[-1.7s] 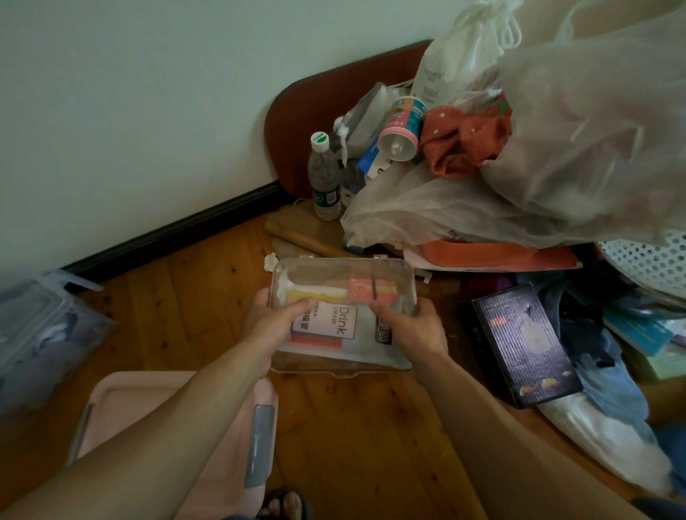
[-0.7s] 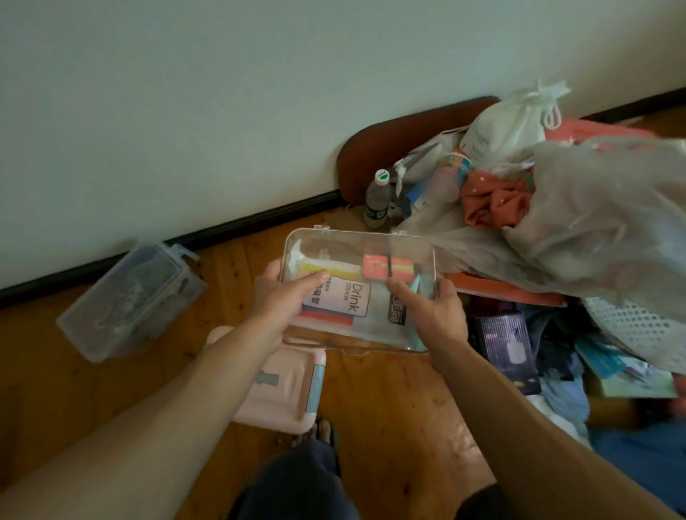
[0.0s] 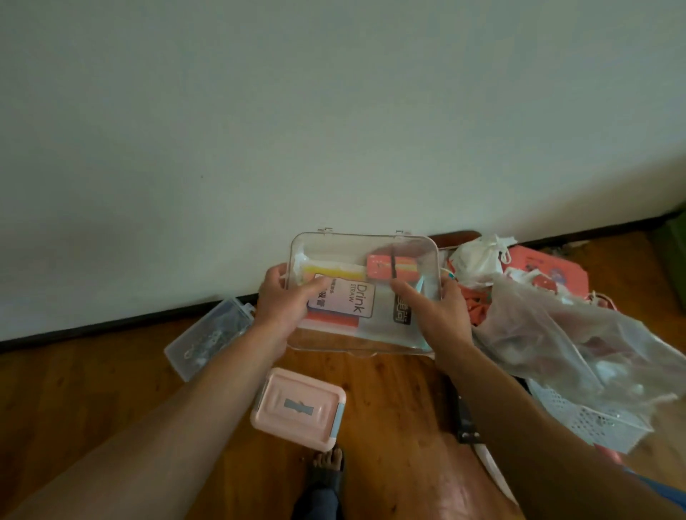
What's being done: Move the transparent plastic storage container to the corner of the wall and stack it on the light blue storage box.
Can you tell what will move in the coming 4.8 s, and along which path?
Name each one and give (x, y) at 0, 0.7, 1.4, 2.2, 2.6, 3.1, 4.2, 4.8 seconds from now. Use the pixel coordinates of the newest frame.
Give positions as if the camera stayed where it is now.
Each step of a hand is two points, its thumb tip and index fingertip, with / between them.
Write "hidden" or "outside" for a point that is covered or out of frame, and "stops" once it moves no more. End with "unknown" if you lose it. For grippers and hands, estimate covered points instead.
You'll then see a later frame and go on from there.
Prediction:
transparent plastic container of drinking straws: (362, 292) (260, 196) (66, 267) hidden hidden hidden hidden hidden
left hand: (326, 273)/(299, 266) (174, 178)/(160, 173) outside unknown
right hand: (394, 281)/(426, 275) (313, 160)/(361, 160) (120, 166)/(184, 153) unknown

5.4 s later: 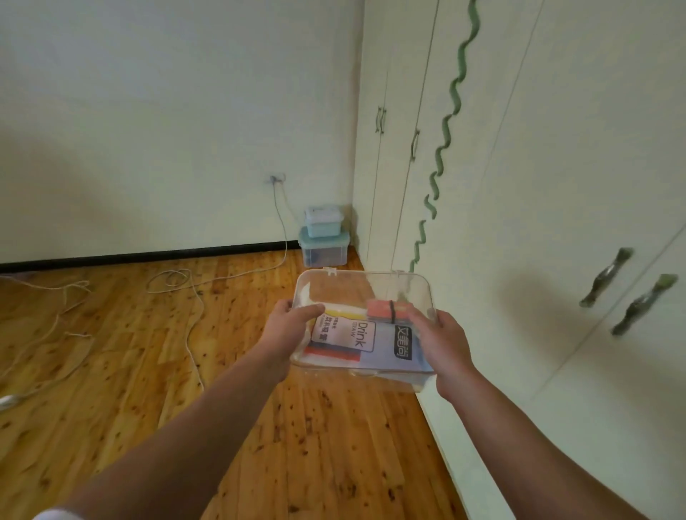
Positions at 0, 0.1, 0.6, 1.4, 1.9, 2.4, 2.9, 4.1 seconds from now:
transparent plastic container of drinking straws: (362, 326) (364, 316) (345, 262) (321, 200) (333, 179) (330, 163) (321, 148) (320, 145)
left hand: (321, 306)/(305, 303) (325, 298)/(309, 294) (314, 248)/(300, 248) (298, 190)/(288, 192) (314, 172)/(305, 174) (313, 155)/(304, 159) (305, 142)/(300, 145) (306, 142)/(304, 144)
right hand: (407, 302)/(413, 313) (407, 291)/(413, 303) (376, 241)/(382, 251) (343, 183)/(348, 191) (350, 166)/(353, 174) (346, 151)/(348, 159) (334, 137)/(337, 142) (330, 137)/(333, 142)

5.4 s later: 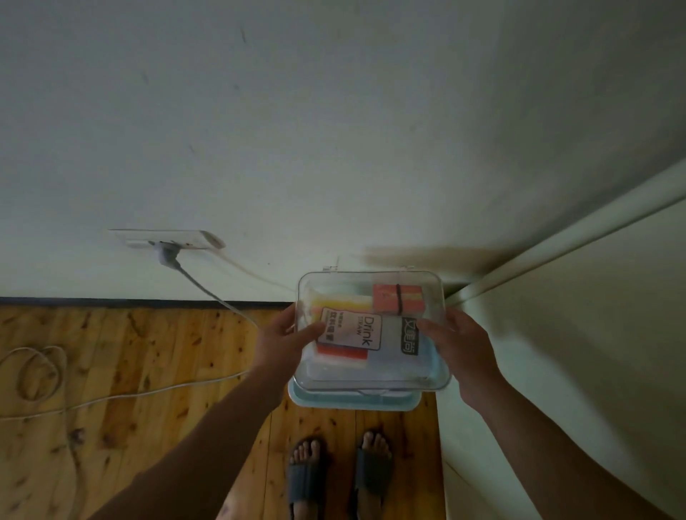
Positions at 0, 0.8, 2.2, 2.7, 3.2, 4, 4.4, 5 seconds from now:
transparent plastic container of drinking straws: (371, 331) (359, 345) stops
left hand: (323, 326)/(320, 307) (321, 337)/(314, 319) (310, 326)/(295, 308) (302, 304)/(282, 277) (277, 259)/(260, 221) (229, 225)/(218, 140) unknown
right hand: (418, 319)/(425, 310) (398, 333)/(405, 324) (402, 331)/(421, 312) (386, 321)/(407, 302) (370, 287)/(404, 257) (374, 298)/(456, 216) unknown

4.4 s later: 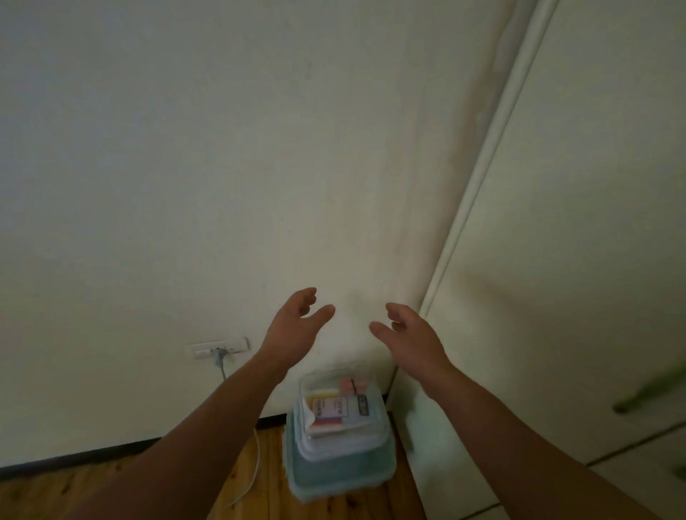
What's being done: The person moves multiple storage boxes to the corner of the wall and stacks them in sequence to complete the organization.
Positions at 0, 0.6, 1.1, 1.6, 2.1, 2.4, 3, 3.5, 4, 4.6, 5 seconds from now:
left hand: (331, 303)/(315, 286) (374, 336)/(356, 306) (399, 349)/(390, 311) (545, 513)/(531, 440) unknown
right hand: (370, 319)/(385, 300) (423, 357)/(438, 326) (458, 386)/(488, 354) outside unknown

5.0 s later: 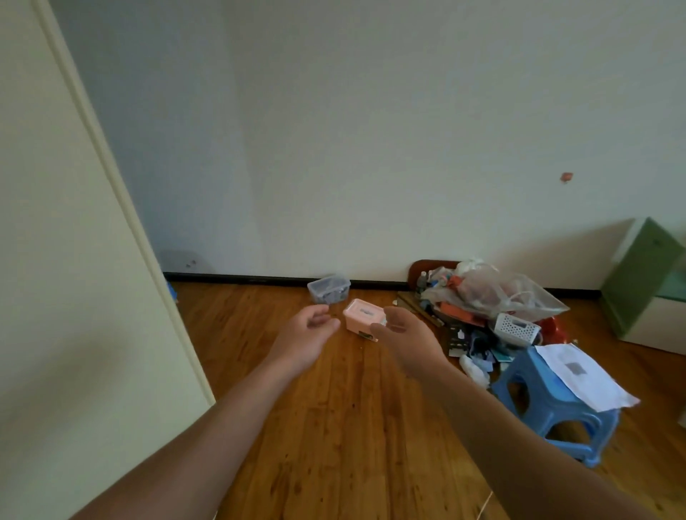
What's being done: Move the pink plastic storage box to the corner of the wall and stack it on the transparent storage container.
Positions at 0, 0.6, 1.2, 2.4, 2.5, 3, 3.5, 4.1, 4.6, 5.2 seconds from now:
left hand: (337, 314)/(329, 302) (388, 239)/(382, 235) (370, 195)/(367, 194) (384, 186)/(382, 188) (384, 187)/(382, 189) (377, 194)/(377, 196) (374, 223)/(375, 224) (372, 262)/(373, 261) (366, 284)/(366, 283) (359, 298)/(354, 295)
right hand: (370, 322)/(382, 304) (410, 244)/(418, 237) (389, 200)/(397, 198) (398, 189)/(404, 190) (398, 190)/(404, 192) (391, 197)/(398, 200) (391, 228)/(398, 230) (385, 269)/(392, 270) (381, 292)/(387, 293) (379, 306)/(390, 309)

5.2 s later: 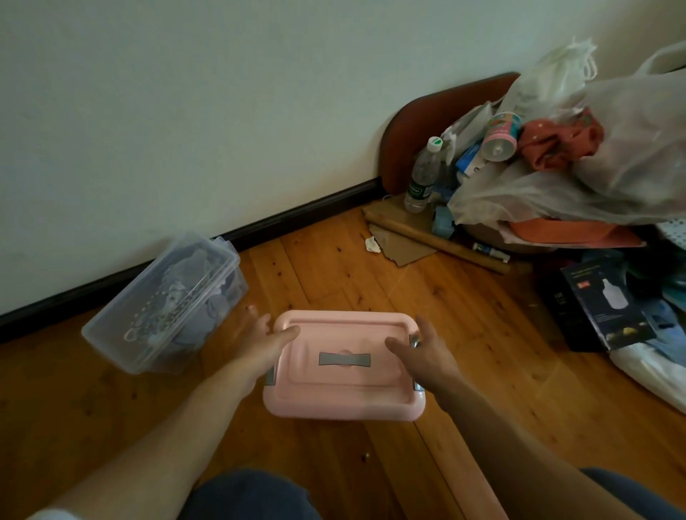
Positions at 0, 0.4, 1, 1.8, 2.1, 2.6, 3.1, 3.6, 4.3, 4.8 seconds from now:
pink plastic storage box with grey handle: (344, 363) (344, 363) (346, 362) (339, 330) (334, 299) (289, 191) hidden hidden hidden hidden
left hand: (297, 324)/(270, 309) (301, 333)/(274, 320) (300, 334)/(278, 322) (279, 310)/(263, 286) (261, 268)/(250, 247) (110, 82)/(100, 94) unknown
right hand: (386, 333)/(414, 314) (383, 345)/(421, 327) (385, 350)/(420, 330) (385, 316)/(422, 290) (388, 280)/(430, 251) (387, 108)/(468, 92) unknown

